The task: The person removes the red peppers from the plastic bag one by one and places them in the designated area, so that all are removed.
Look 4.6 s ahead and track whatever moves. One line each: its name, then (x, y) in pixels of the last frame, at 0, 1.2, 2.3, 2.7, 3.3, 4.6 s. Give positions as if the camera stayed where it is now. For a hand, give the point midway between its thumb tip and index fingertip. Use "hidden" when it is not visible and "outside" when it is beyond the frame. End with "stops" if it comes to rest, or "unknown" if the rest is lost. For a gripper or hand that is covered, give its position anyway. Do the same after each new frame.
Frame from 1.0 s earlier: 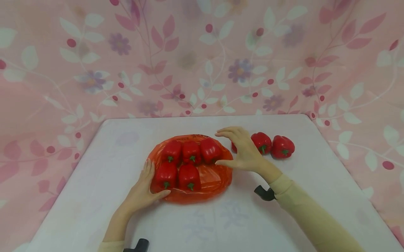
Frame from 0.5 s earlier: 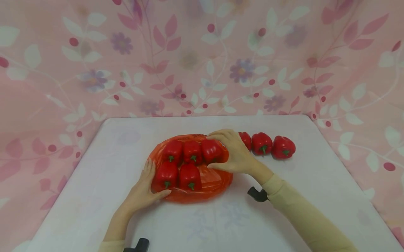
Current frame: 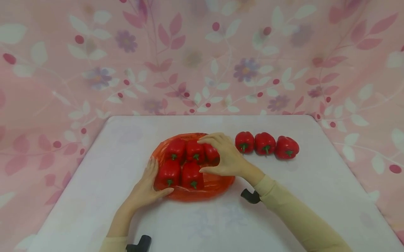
red bell pepper: (193, 176) (190, 172) (192, 163) (198, 157) (210, 153) (250, 158)
right hand: (198, 157) (183, 171) (185, 163) (192, 157) (204, 154) (245, 158)

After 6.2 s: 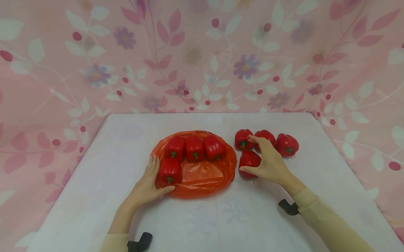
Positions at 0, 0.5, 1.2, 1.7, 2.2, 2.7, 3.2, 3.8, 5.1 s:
red bell pepper: (170, 171) (170, 171) (170, 171) (170, 171) (170, 171) (170, 171) (170, 171) (169, 170) (177, 152)
right hand: (244, 154) (234, 152) (210, 153) (195, 156) (183, 156) (168, 157) (163, 165) (164, 172) (171, 150)

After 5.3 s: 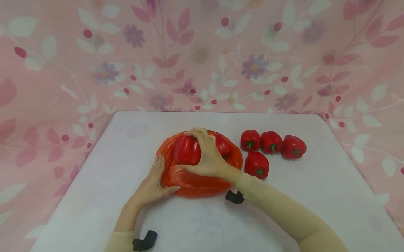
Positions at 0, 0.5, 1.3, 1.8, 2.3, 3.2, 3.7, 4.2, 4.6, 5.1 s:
red bell pepper: (187, 150) (198, 151) (223, 151) (234, 151) (245, 153) (265, 155) (275, 157) (285, 159) (284, 166) (281, 166)
right hand: (181, 150) (191, 151) (218, 152) (230, 152) (241, 153) (260, 155) (271, 158) (280, 160) (280, 168) (275, 167)

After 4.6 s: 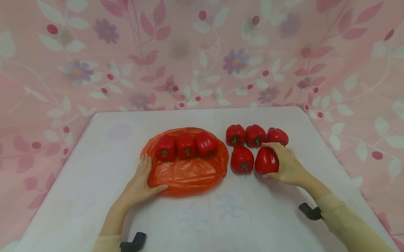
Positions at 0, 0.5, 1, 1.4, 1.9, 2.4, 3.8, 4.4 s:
right hand: (264, 162) (259, 161) (258, 150) (249, 146) (229, 144) (209, 141) (196, 143) (198, 144)

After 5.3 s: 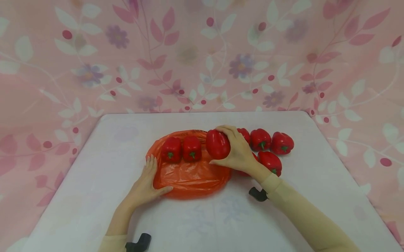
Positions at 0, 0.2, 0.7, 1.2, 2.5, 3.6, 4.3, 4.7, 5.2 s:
red bell pepper: (218, 143) (220, 143) (230, 143) (242, 144) (267, 147) (296, 155) (294, 165) stops
right hand: (213, 145) (215, 145) (225, 145) (237, 146) (262, 148) (291, 154) (287, 166) (285, 167) (287, 153)

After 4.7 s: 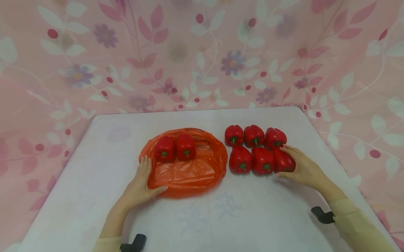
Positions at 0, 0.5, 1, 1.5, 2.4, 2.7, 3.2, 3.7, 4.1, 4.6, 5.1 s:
right hand: (278, 162) (279, 148) (265, 143) (249, 141) (214, 141) (208, 141) (196, 141) (185, 140) (179, 139) (173, 138) (174, 139)

